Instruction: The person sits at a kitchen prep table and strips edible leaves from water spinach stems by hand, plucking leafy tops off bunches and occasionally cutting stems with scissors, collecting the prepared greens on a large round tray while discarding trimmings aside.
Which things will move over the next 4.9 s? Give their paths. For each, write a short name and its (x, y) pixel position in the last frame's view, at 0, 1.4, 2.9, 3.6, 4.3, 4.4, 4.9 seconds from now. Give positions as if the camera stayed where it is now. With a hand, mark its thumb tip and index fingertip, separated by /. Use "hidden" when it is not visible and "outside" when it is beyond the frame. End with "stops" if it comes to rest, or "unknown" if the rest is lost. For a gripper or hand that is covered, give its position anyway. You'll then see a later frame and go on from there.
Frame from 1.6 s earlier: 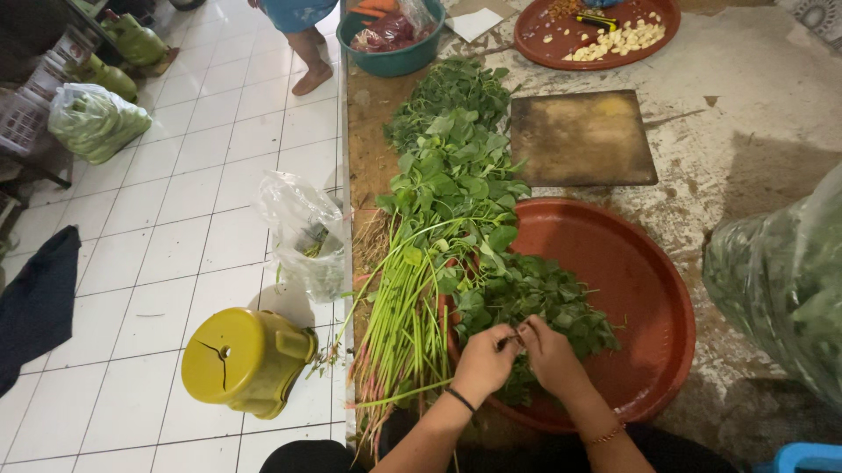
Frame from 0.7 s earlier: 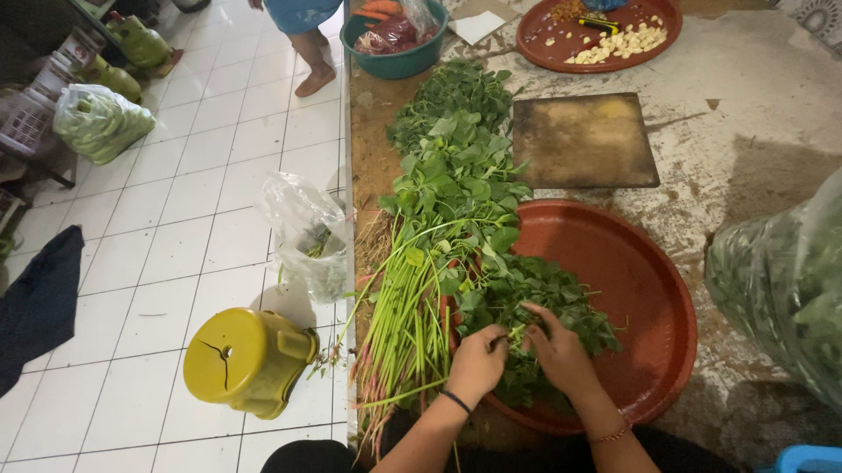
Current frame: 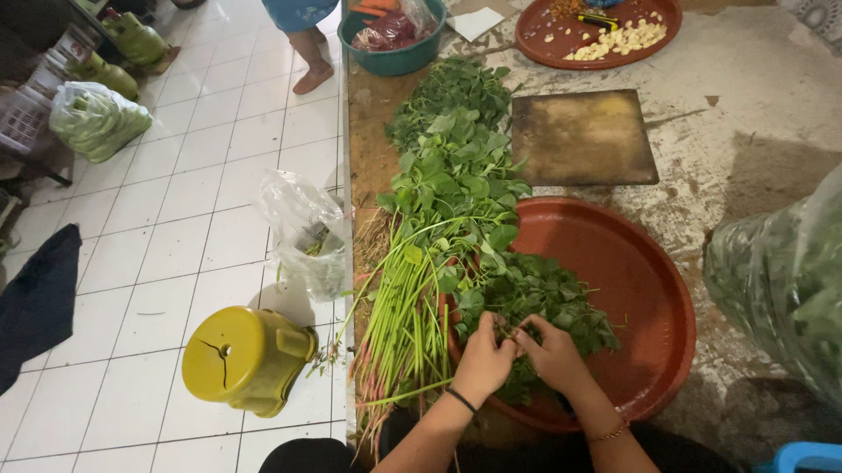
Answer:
blue-handled scissors: (537, 344) (532, 336) (526, 331) (533, 339) (530, 329) (534, 329) (523, 333)
trimmed water spinach stem: (432, 386) (435, 382) (439, 388) (439, 390) (437, 392) (437, 396) (458, 382)
left hand: (509, 338)/(502, 325) (510, 340)/(503, 333) (514, 338)/(516, 346) (505, 336)/(498, 320) (507, 338)/(515, 333) (509, 341)/(518, 336) (507, 336)/(515, 340)

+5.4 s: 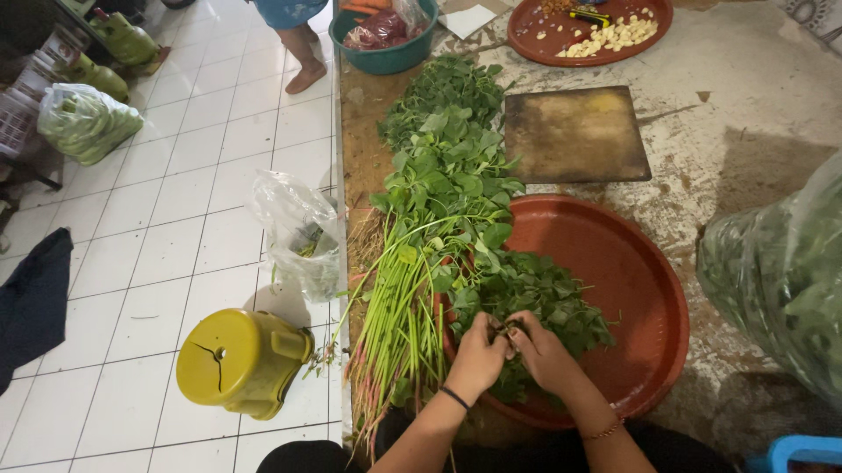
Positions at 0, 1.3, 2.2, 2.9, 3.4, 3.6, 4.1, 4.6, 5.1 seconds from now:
trimmed water spinach stem: (474, 359) (502, 334) (498, 336) (496, 335) (493, 333) (496, 333) (493, 336) (437, 312) hidden
left hand: (502, 333)/(500, 329) (501, 339)/(503, 336) (497, 333)/(505, 340) (492, 332)/(501, 320) (492, 330)/(498, 322) (493, 335)/(502, 330) (494, 337)/(500, 341) (439, 318)/(435, 300) (372, 301)/(362, 275)
right hand: (514, 329)/(508, 328) (518, 324)/(514, 319) (510, 334)/(501, 319) (521, 323)/(515, 292) (513, 333)/(506, 297) (513, 334)/(505, 312) (504, 337)/(497, 328) (517, 322)/(511, 317) (519, 335)/(526, 299)

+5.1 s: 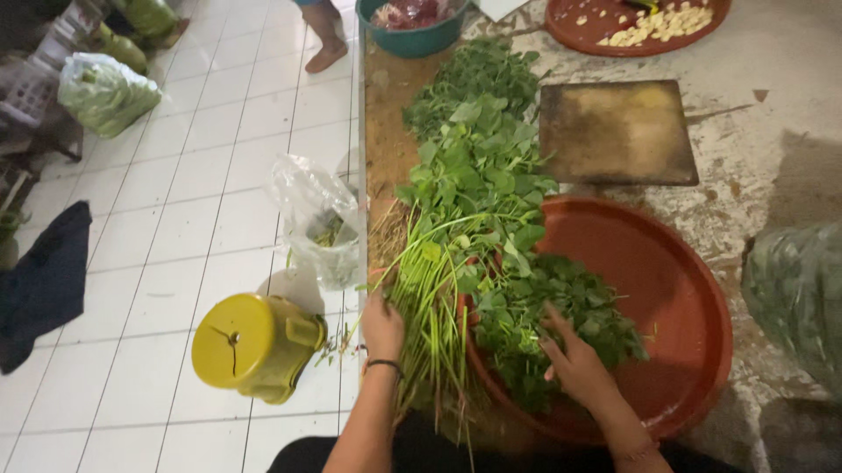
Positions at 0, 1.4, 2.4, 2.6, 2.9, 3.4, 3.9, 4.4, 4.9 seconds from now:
blue-handled scissors: hidden (584, 352) (511, 381) (520, 355) (533, 332) (499, 364) (485, 384) (470, 401) (517, 369)
long leafy water spinach stem: (410, 247) (418, 332) (436, 382) (451, 373) (460, 356) (435, 367) (450, 381) (441, 390) (459, 356)
left hand: (391, 295)/(381, 269) (376, 370)/(377, 350) (401, 411)/(409, 391) (392, 414)/(400, 396) (391, 393)/(401, 375) (439, 357)/(450, 347) (472, 351)/(478, 350) (451, 332)/(462, 333) (478, 348)/(479, 347)
right hand: (542, 340)/(550, 303) (558, 317)/(554, 297) (485, 342)/(475, 322) (508, 300)/(498, 290) (513, 310)/(501, 291) (478, 360)/(475, 367) (467, 392)/(462, 394) (449, 409)/(444, 405) (490, 370)/(495, 353)

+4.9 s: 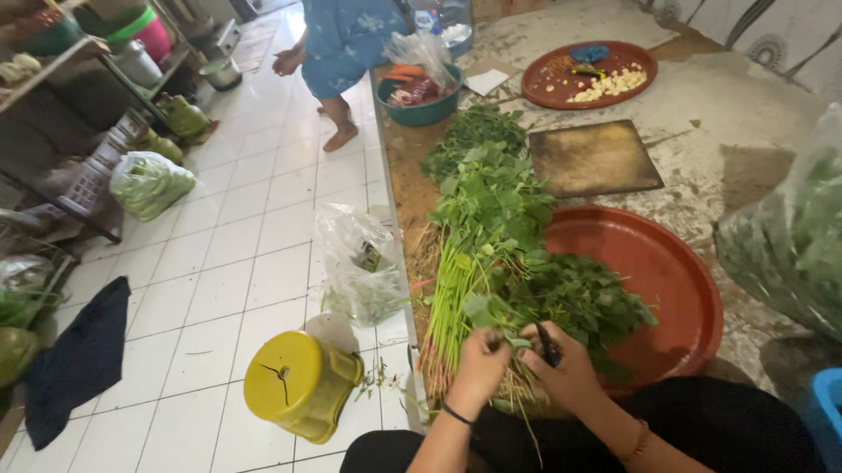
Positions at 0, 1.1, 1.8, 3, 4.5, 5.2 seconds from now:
blue-handled scissors: (547, 349) (561, 381) (573, 376) (584, 353) (546, 378) (579, 393)
long leafy water spinach stem: (497, 342) (505, 367) (510, 374) (514, 386) (475, 383) (472, 381)
left hand: (511, 338)/(511, 339) (531, 350)/(523, 339) (532, 364)/(531, 334) (551, 363)/(552, 350) (516, 312)/(520, 308) (519, 314)/(522, 314)
right hand: (524, 354)/(526, 339) (552, 342)/(549, 336) (550, 340)/(545, 334) (552, 345)/(552, 329) (532, 402)/(536, 372) (551, 394)/(539, 387)

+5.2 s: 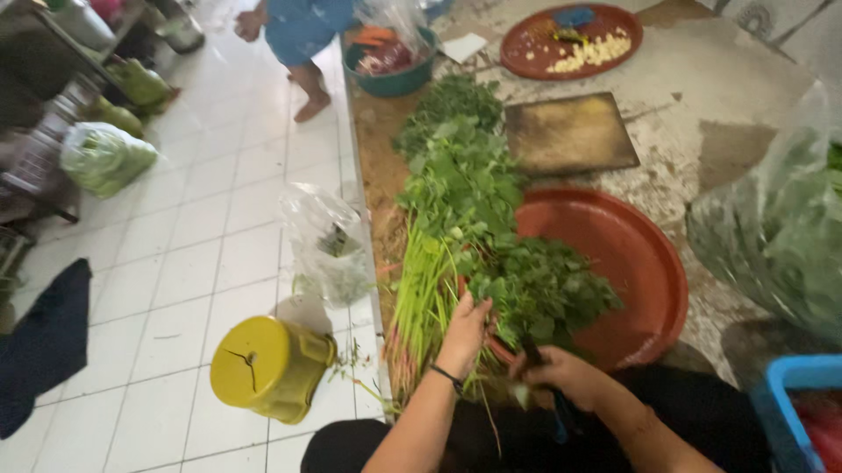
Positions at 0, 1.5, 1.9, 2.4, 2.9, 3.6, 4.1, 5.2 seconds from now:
blue-handled scissors: (545, 377) (505, 317) (512, 315) (522, 313) (521, 308) (533, 308) (540, 309) (525, 303)
long leafy water spinach stem: (441, 365) (466, 346) (469, 349) (443, 391) (440, 391) (449, 388) (435, 398) (432, 397)
left hand: (489, 298)/(492, 298) (497, 318)/(512, 318) (499, 325)/(508, 324) (509, 321)/(512, 323) (507, 319)/(506, 323) (517, 314)/(517, 315) (519, 300)/(507, 277) (505, 308)/(504, 310)
right hand: (517, 378)/(506, 371) (513, 321)/(495, 302) (514, 320)/(503, 302) (521, 318)/(518, 304) (521, 312)/(518, 298) (527, 304)/(534, 301) (522, 315)/(524, 297) (554, 288)/(530, 274)

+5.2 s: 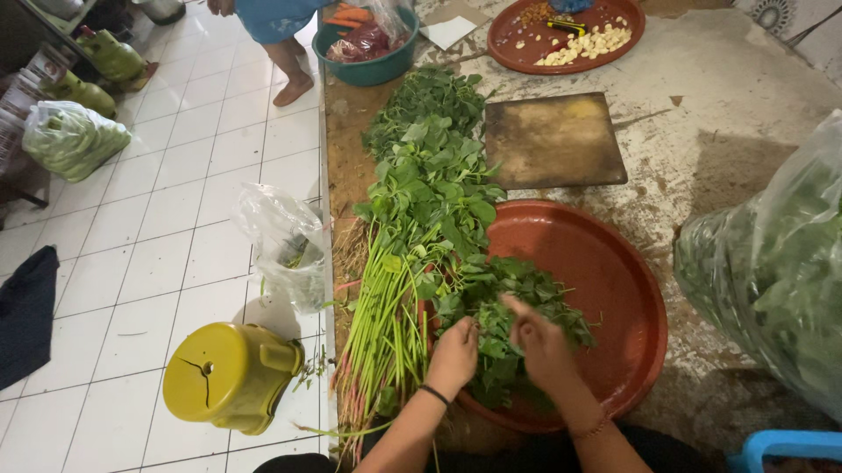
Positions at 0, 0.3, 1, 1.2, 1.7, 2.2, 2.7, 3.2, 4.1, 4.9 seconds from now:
blue-handled scissors: (496, 325) (491, 324) (518, 347) (523, 354) (540, 330) (495, 327) hidden hidden hidden hidden
left hand: (475, 328)/(476, 329) (484, 332)/(487, 332) (484, 337)/(475, 302) (487, 330)/(474, 294) (477, 335)/(481, 337) (482, 336)/(489, 343) (482, 335)/(487, 343) (477, 337)/(487, 340) (472, 336)/(478, 334) (472, 347)/(480, 343)
right hand: (526, 315)/(503, 295) (501, 329)/(487, 308) (510, 322)/(496, 315) (497, 338)/(493, 340) (538, 313)/(528, 287) (503, 328)/(492, 323) (512, 321)/(496, 310) (499, 331)/(486, 317) (519, 313)/(507, 294) (506, 318)/(500, 325)

